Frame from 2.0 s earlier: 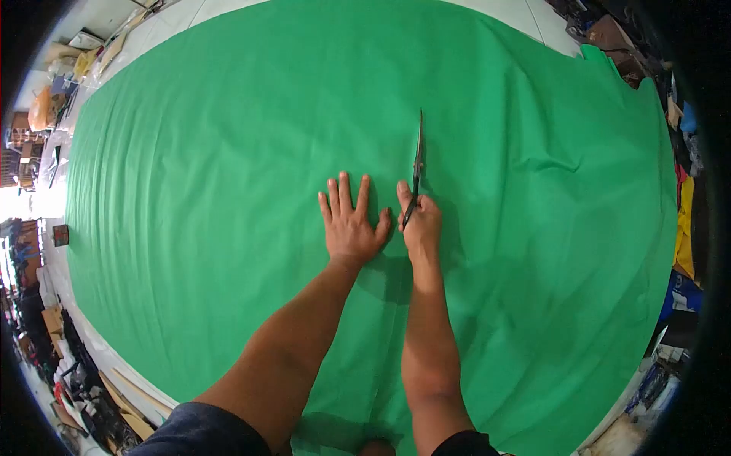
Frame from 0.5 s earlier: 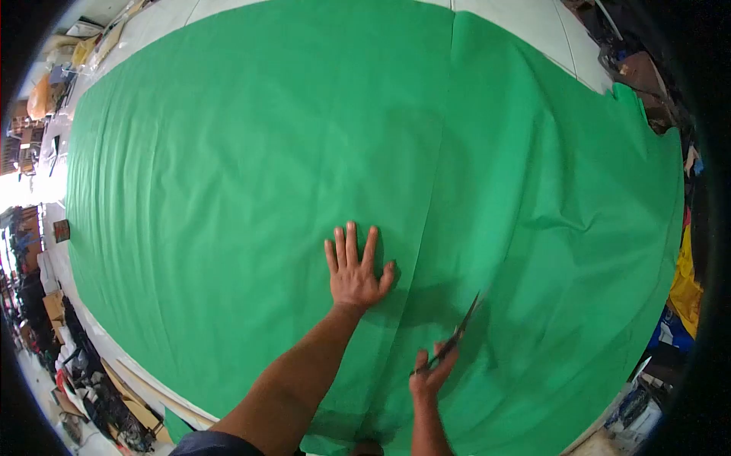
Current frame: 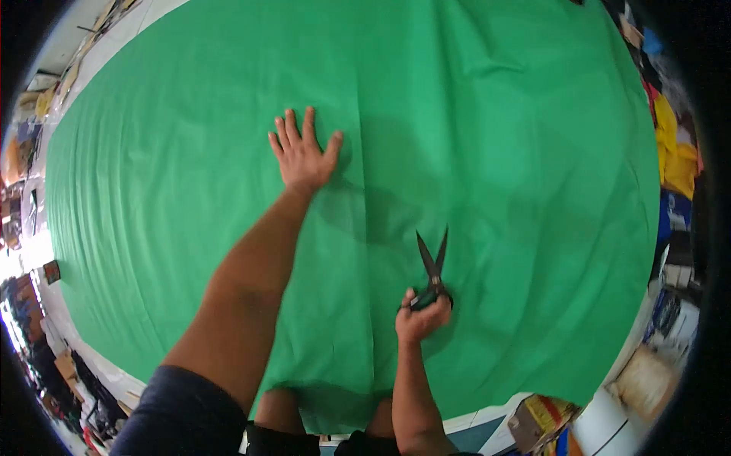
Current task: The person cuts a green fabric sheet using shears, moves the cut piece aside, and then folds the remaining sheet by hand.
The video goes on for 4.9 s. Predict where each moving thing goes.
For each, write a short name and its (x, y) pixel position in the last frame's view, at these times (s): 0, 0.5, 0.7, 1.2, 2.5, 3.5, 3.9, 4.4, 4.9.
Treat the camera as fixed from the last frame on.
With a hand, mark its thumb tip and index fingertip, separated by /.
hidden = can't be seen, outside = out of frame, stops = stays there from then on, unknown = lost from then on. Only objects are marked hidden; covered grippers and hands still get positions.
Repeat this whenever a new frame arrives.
black shears: (434, 280) (466, 361) (459, 439) (411, 442) hidden hidden hidden hidden hidden
left hand: (335, 135)/(304, 107) (260, 408)/(256, 401) (252, 423)/(251, 416) outside/(249, 453) (242, 421)/(230, 411) outside unknown
right hand: (410, 292)/(442, 290) (436, 378)/(453, 375) (432, 442)/(438, 445) (396, 437)/(397, 437) (402, 452)/(409, 449) unknown

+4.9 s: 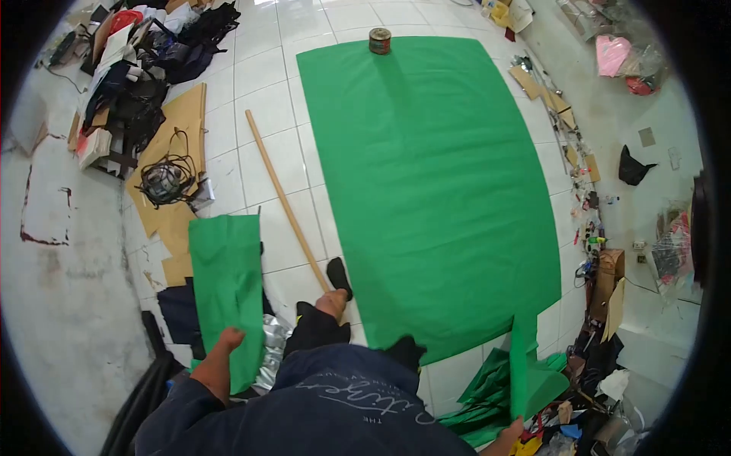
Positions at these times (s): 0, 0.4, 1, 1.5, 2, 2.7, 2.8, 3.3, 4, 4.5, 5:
long green fabric sheet: (514, 388) (520, 359) (504, 277) (490, 159) (492, 59) (483, 11) outside (423, 34) (392, 98) (404, 80) (415, 72)
left hand: (245, 336)/(239, 335) (234, 155)/(235, 151) (172, 85)/(169, 87) outside outside outside outside outside (409, 54)/(408, 60) (424, 27)/(424, 27) (434, 41)/(447, 42)
right hand: (518, 415)/(516, 415) (527, 307)/(524, 318) (468, 163)/(469, 182) (409, 66)/(410, 82) (424, 4)/(422, 11) outside outside outside (321, 55)/(320, 56) (322, 51)/(320, 52) (316, 41)/(316, 41)

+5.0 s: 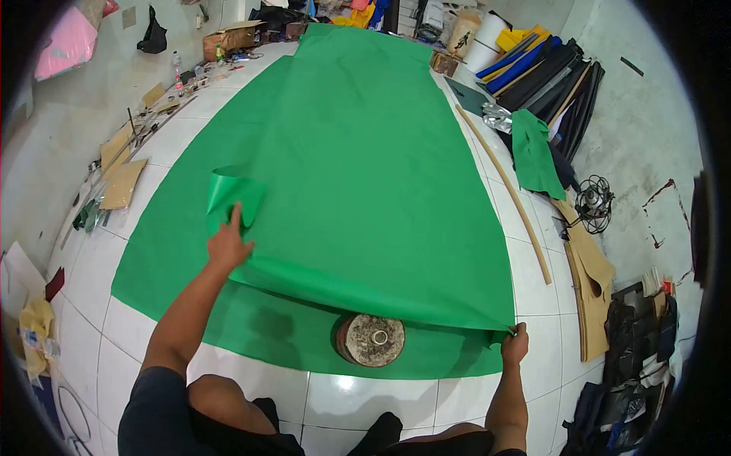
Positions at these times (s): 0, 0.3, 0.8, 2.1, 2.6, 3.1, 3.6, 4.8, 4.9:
long green fabric sheet: (371, 177) (363, 176) (330, 210) (307, 227) (289, 230) (312, 235) (311, 240) (432, 171) (388, 192)
left hand: (252, 247)/(238, 208) (212, 241)/(203, 230) (172, 329)/(173, 321) (145, 298)/(142, 298) (98, 334)/(94, 328) (110, 336)/(114, 332) (94, 363)/(98, 357) (64, 193)/(67, 180) (121, 219)/(126, 214)
right hand: (511, 337)/(514, 330) (512, 336)/(516, 330) (516, 355)/(516, 352) (527, 355)/(530, 359) (515, 367)/(518, 367) (520, 372)/(523, 377) (518, 386)/(519, 386) (599, 273)/(605, 263) (532, 305)/(538, 294)

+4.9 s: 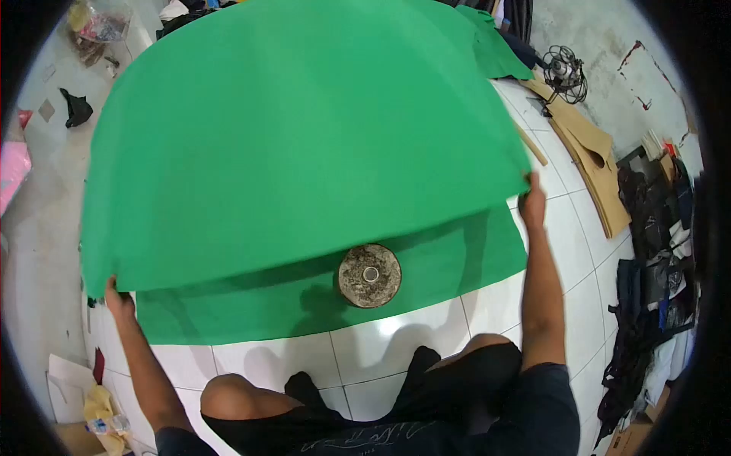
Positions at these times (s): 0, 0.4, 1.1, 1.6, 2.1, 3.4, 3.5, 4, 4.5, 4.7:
long green fabric sheet: (308, 125) (310, 150) (272, 174) (273, 169) (306, 187) (371, 181) (372, 185) (375, 191) stops
rusty red tin can: (369, 275) (369, 275) (369, 275) (365, 277) (373, 310) (380, 363) stops
left hand: (111, 275)/(113, 269) (160, 302)/(155, 302) (194, 298)/(185, 305) (188, 302)/(177, 311) (222, 302)/(229, 305) (237, 318)/(238, 328) (238, 320)/(240, 329) (239, 327)/(241, 333) stops
right hand: (526, 186)/(529, 172) (500, 241)/(498, 226) (485, 255)/(480, 241) (357, 283)/(358, 260) (368, 321)/(376, 307) (518, 248)/(516, 258) (518, 251)/(517, 260) (518, 259)/(517, 269) stops

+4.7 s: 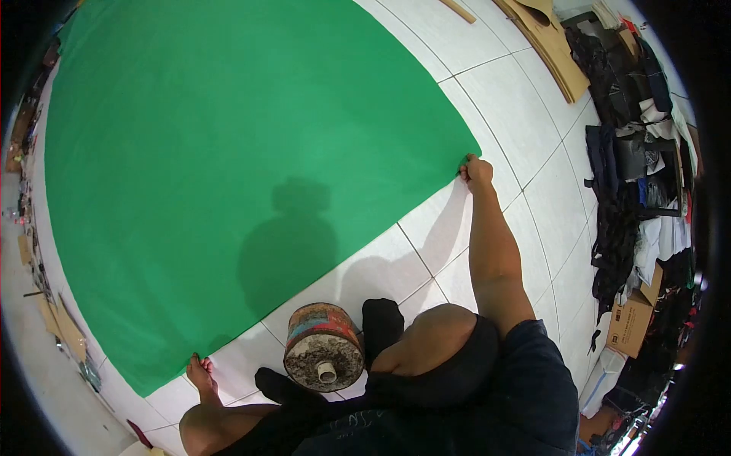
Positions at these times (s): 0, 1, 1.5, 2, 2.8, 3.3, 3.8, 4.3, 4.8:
long green fabric sheet: (228, 142) (195, 233) (160, 229) (210, 122) (210, 122) (210, 122) (308, 77) (312, 80) (318, 60)
rusty red tin can: (323, 348) (323, 348) (323, 348) (324, 344) (251, 268) (257, 273) stops
left hand: (193, 352)/(196, 361) (186, 353)/(194, 358) (169, 371)/(177, 374) (169, 376)/(167, 384) unknown
right hand: (469, 155)/(466, 164) (442, 143)/(455, 131) (311, 337)/(296, 318) (320, 376)/(312, 370) (222, 308)/(223, 286) (439, 208)/(449, 199) (470, 154)/(484, 148) (481, 165)/(486, 147) (586, 126)/(588, 120)

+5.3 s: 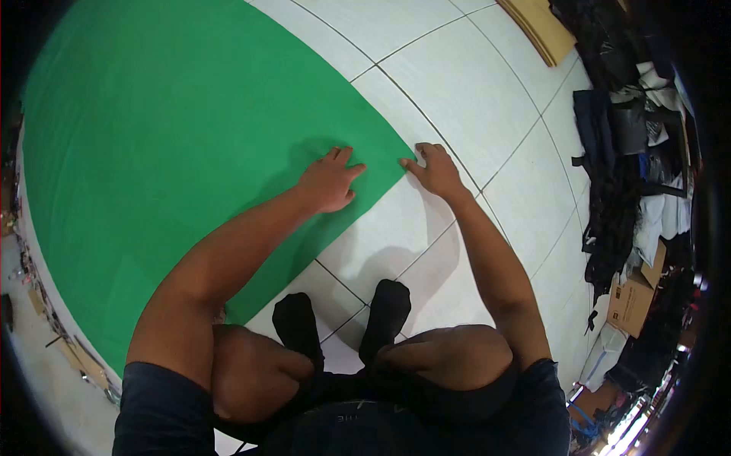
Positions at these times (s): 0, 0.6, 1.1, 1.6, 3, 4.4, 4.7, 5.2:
long green fabric sheet: (183, 131) (228, 87) (221, 93) (216, 98) stops
left hand: (349, 194)/(361, 165) (380, 175)/(372, 163) (363, 150)/(360, 162) stops
right hand: (403, 163)/(417, 151) (392, 155)/(399, 145) (369, 169)/(376, 156) (385, 158)/(382, 163) (377, 161)/(382, 162) (375, 165)/(379, 165) (400, 147)/(415, 137) (399, 149)/(408, 143)

